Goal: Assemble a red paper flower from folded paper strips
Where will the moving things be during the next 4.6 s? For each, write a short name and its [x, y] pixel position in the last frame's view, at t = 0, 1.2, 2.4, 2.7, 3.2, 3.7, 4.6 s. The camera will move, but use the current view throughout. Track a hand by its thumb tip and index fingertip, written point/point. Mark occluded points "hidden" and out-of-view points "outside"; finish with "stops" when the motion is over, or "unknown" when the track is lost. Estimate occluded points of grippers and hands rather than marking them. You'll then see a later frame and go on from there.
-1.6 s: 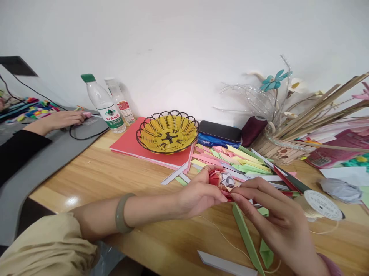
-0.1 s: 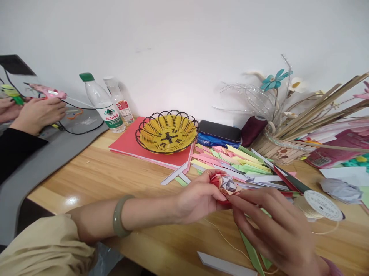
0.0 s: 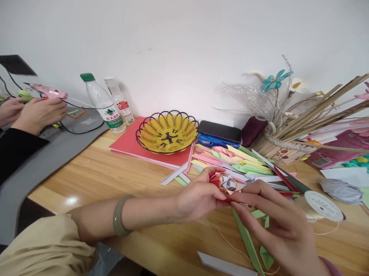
red paper flower with pink and white center: [225, 186] [224, 184] [228, 175] [229, 177] [230, 182] [233, 186] [230, 180]
left hand: [227, 199]/[223, 173] [226, 207]/[223, 170] [223, 170]/[225, 161] [221, 171]/[226, 162] [224, 174]/[231, 166] [224, 177]/[231, 170] [225, 175]/[229, 169]
right hand: [237, 203]/[228, 198] [230, 196]/[227, 201] [250, 187]/[244, 182] [245, 188]/[244, 181] [242, 190]/[241, 186] [246, 200]/[241, 196] [238, 191]/[236, 188]

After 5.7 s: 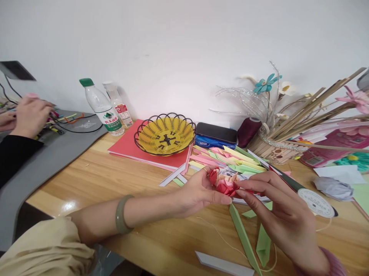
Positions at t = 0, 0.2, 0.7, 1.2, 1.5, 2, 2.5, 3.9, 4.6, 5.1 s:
left hand: [236, 199]/[225, 173] [241, 206]/[226, 177] [234, 212]/[226, 175] [232, 210]/[225, 174] [232, 211]/[225, 174] [234, 214]/[229, 186] [231, 208]/[225, 179] [233, 211]/[229, 173] [238, 204]/[231, 183] [237, 201]/[229, 179]
right hand: [241, 191]/[235, 184] [240, 197]/[236, 194] [236, 200]/[235, 198] [236, 202]/[233, 198] [243, 199]/[230, 197] [244, 210]/[232, 206] [231, 198]/[228, 197] [242, 193]/[239, 186] [243, 196]/[240, 195] [240, 193]/[239, 195]

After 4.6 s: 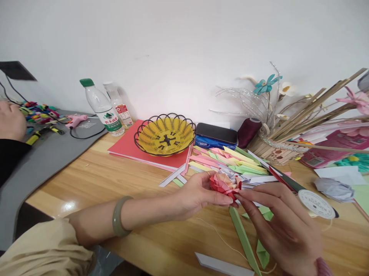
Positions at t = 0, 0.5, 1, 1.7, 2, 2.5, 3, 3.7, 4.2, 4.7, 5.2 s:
red paper flower with pink and white center: [225, 186] [224, 183] [223, 181] [229, 179] [228, 183] [225, 181] [228, 182] [228, 184] [231, 183] [234, 190] [230, 182]
left hand: [238, 205]/[231, 184] [237, 202]/[229, 179] [234, 201]/[229, 172] [233, 201]/[222, 170] [239, 208]/[231, 179] [237, 205]/[225, 168] [239, 205]/[228, 175] [240, 210]/[227, 175] [235, 202]/[224, 170] [235, 200]/[230, 178] [230, 193]/[224, 167]
right hand: [243, 197]/[240, 196] [240, 194]/[239, 196] [234, 194]/[236, 196] [252, 194]/[251, 185] [244, 197]/[241, 190] [240, 197]/[236, 194] [243, 199]/[241, 200] [239, 199]/[239, 201] [248, 195]/[246, 187] unknown

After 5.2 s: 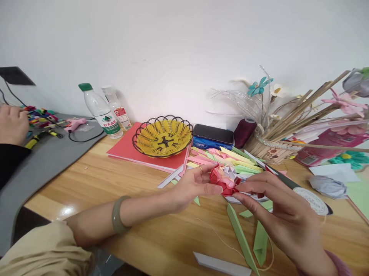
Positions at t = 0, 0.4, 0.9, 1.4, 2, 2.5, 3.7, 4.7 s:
left hand: [225, 191]/[220, 167] [225, 190]/[218, 166] [217, 173]/[220, 170] [217, 171]/[229, 181] [229, 197]/[224, 176] [230, 199]/[225, 178] [228, 193]/[226, 179] [221, 184]/[228, 184]
right hand: [237, 194]/[237, 191] [237, 194]/[235, 193] [254, 193]/[250, 190] [240, 192]/[238, 179] [237, 193]/[239, 184] [241, 191]/[240, 191] [253, 190]/[245, 190] [236, 196]/[237, 180]

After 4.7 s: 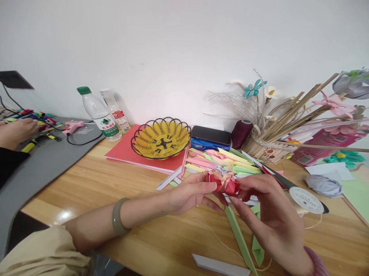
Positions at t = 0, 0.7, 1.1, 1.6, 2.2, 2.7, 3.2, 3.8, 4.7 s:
red paper flower with pink and white center: [223, 182] [222, 186] [220, 179] [218, 170] [219, 174] [217, 174] [232, 161] [212, 130] [213, 130]
left hand: [217, 185]/[225, 184] [220, 188]/[225, 187] [218, 190]/[222, 178] [216, 183]/[216, 155] [220, 186]/[219, 161] [215, 181]/[217, 160] [205, 168]/[211, 161] [202, 178]/[215, 174] [204, 178]/[214, 179]
right hand: [233, 197]/[233, 180] [227, 195]/[230, 185] [229, 198]/[239, 172] [224, 190]/[225, 161] [221, 185]/[223, 170] [222, 181]/[222, 171] [242, 156]/[234, 157] [220, 125]/[220, 122] [213, 128]/[214, 123]

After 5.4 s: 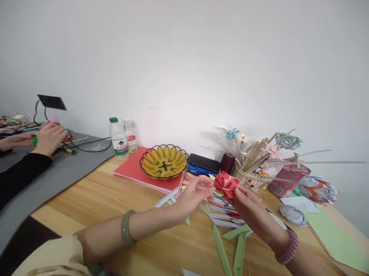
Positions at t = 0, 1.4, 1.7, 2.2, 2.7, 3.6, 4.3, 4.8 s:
red paper flower with pink and white center: [226, 185] [245, 202] [243, 198] [242, 200] [237, 196] [233, 198] [247, 208] [311, 226]
left hand: [213, 186]/[212, 185] [248, 198]/[247, 197] [232, 183]/[235, 182] [246, 216]/[243, 187] [242, 210]/[236, 185] [234, 210]/[238, 182] [226, 195]/[232, 180] [228, 198]/[232, 190]
right hand: [231, 187]/[218, 182] [250, 200]/[239, 192] [251, 195]/[239, 196] [249, 198]/[230, 198] [243, 209]/[245, 193] [247, 198]/[235, 191] [252, 196]/[237, 192] [304, 218]/[298, 209]

